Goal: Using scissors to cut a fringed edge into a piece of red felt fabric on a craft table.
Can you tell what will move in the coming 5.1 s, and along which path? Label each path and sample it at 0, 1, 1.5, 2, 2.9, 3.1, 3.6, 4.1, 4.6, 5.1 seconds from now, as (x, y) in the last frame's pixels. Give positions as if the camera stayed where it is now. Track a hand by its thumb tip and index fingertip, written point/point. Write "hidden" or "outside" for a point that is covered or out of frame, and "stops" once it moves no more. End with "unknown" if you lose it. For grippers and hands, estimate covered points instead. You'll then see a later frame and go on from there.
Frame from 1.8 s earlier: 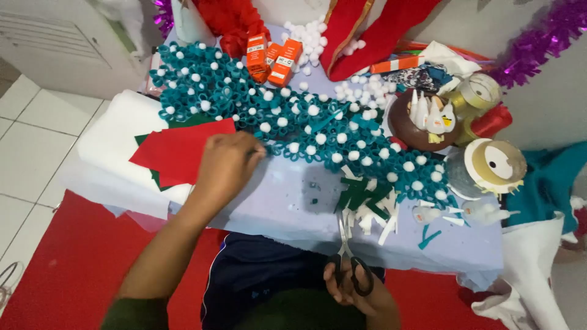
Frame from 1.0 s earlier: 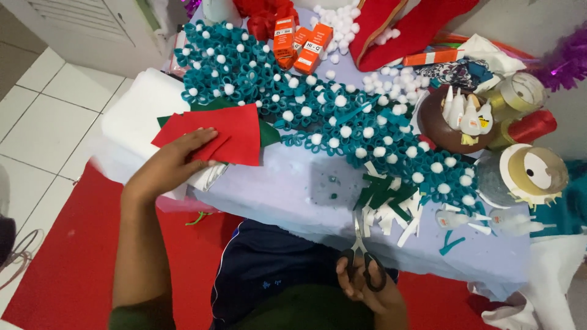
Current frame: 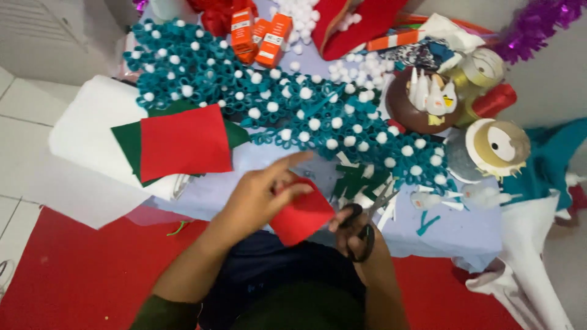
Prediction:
black-handled scissors: (362, 225) (373, 215) (338, 231) (346, 231) (343, 226) stops
small red felt rectangle: (299, 212) (323, 189) (313, 170) (317, 167) (322, 165) (321, 166) (317, 167) stops
left hand: (306, 189)/(311, 154) (330, 192)/(330, 184) (328, 176)/(316, 150) (329, 175)/(324, 154) (338, 180)/(328, 150) (339, 181)/(329, 151) (335, 179)/(327, 157) (334, 179)/(325, 153) (333, 179)/(326, 158) (333, 180)/(327, 160)
right hand: (352, 235)/(339, 217) (347, 212)/(349, 217) (334, 234)/(318, 239) (344, 233)/(325, 234) (340, 232)/(326, 236) (341, 230)/(327, 238) (338, 229)/(325, 236) (337, 227)/(327, 235) (336, 227)/(328, 234) (335, 227)/(330, 239)

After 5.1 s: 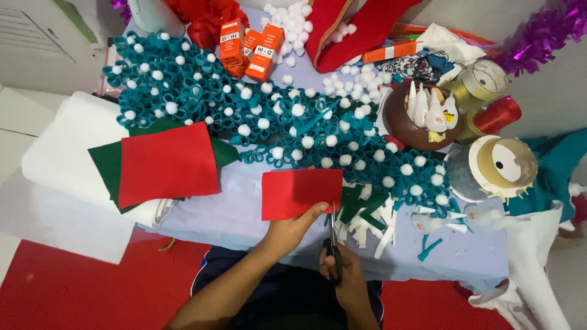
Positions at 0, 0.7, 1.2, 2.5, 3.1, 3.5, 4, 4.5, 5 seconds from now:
small red felt rectangle: (302, 194) (301, 194) (301, 197) (306, 205) (307, 205) (311, 208) stops
left hand: (322, 205)/(316, 182) (322, 204)/(314, 179) (322, 208)/(317, 181) (328, 215)/(322, 197) (329, 217)/(325, 199) (332, 223)/(324, 205) (331, 222)/(324, 207) (335, 227)/(326, 210) (334, 225)/(327, 210)
right hand: (326, 255)/(322, 266) (324, 252)/(320, 266) (324, 254)/(318, 261) (326, 256)/(321, 262) (329, 257)/(321, 262) (334, 254)/(325, 260) (329, 253)/(324, 259) (337, 251)/(328, 255) (335, 251)/(329, 257)

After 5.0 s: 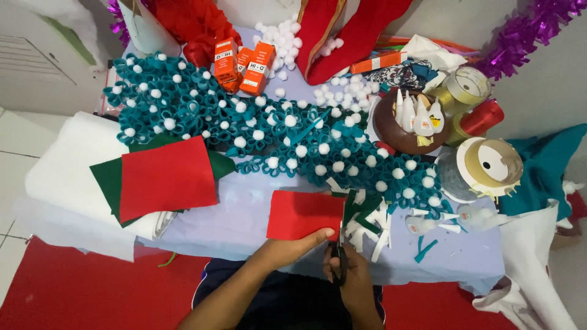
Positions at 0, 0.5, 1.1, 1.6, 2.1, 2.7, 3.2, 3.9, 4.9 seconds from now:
black-handled scissors: (339, 248) (342, 247) (342, 247) (343, 247) (343, 262) (328, 260) (328, 257) stops
small red felt rectangle: (306, 216) (307, 217) (307, 218) (307, 218) (286, 205) (298, 201) stops
left hand: (329, 229)/(323, 216) (329, 231)/(323, 215) (330, 232)/(324, 218) (329, 230)/(322, 218) (310, 207)/(318, 219) (317, 209)/(312, 193) stops
right hand: (332, 255)/(327, 262) (337, 253)/(328, 258) (337, 253)/(329, 260) (338, 251)/(330, 260) (351, 263)/(320, 270) (319, 266)/(313, 271) (322, 259)/(311, 270) (320, 262)/(311, 270) (316, 259)/(314, 272)

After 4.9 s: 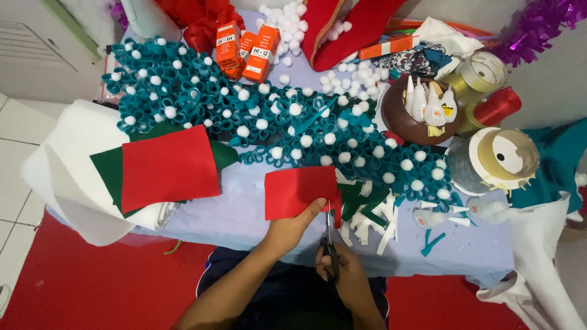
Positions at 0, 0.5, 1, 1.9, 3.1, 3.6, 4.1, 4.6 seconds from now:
black-handled scissors: (329, 247) (331, 245) (331, 244) (334, 241) (337, 238) (339, 238) (343, 237) (345, 237)
small red felt rectangle: (301, 192) (304, 195) (304, 195) (307, 200) (310, 203) stops
left hand: (321, 200)/(316, 184) (323, 204)/(320, 189) (323, 205)/(320, 189) (328, 211)/(326, 200) (330, 216)/(326, 198) (332, 216)/(327, 203) stops
right hand: (320, 251)/(318, 263) (324, 250)/(319, 261) (322, 250)/(317, 259) (326, 248)/(319, 256) (328, 244)/(325, 255) (329, 246)/(325, 253) (333, 241)/(327, 244) (339, 243)/(329, 250)

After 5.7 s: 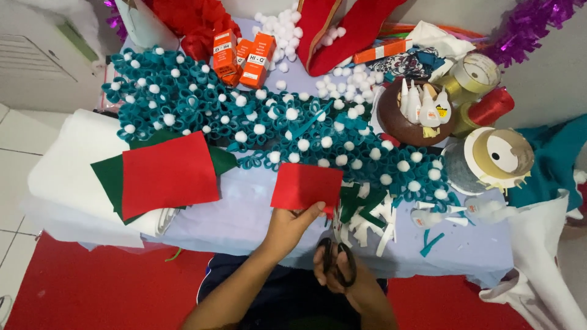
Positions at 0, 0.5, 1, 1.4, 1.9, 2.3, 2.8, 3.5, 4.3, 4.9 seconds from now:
black-handled scissors: (338, 248) (335, 246) (325, 254) (330, 252) stops
small red felt rectangle: (306, 188) (303, 187) (302, 193) (304, 195) (303, 195) (304, 196) (303, 195) (307, 197) (311, 204) (311, 207)
left hand: (323, 204)/(319, 188) (319, 202)/(314, 186) (320, 204)/(315, 189) (322, 207)/(319, 189) (321, 206)/(318, 188) (322, 206)/(317, 187) (321, 206)/(318, 192) (324, 207)/(323, 202) (329, 216)/(327, 206) (327, 215)/(324, 216)
right hand: (342, 248)/(314, 261) (345, 241)/(314, 268) (320, 256)/(307, 261) (322, 252)/(315, 262) (321, 255)/(317, 264) (325, 251)/(319, 265) (325, 251)/(319, 265) (326, 255)/(314, 263) (328, 252)/(319, 258) (323, 254)/(320, 261)

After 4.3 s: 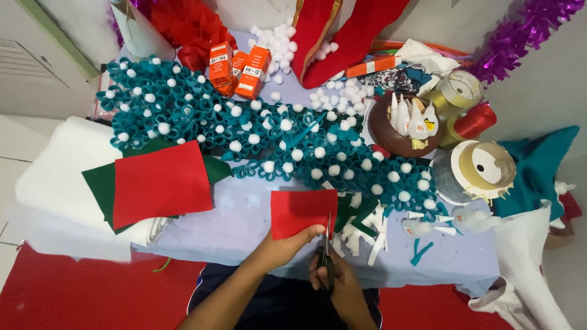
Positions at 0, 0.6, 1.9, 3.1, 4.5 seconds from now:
black-handled scissors: (326, 259) (324, 259) (323, 258) (328, 253) (333, 248)
right hand: (320, 261)/(311, 268) (315, 264)/(311, 270) (315, 261)/(312, 273) (319, 260)/(315, 267) (325, 253)/(318, 258)

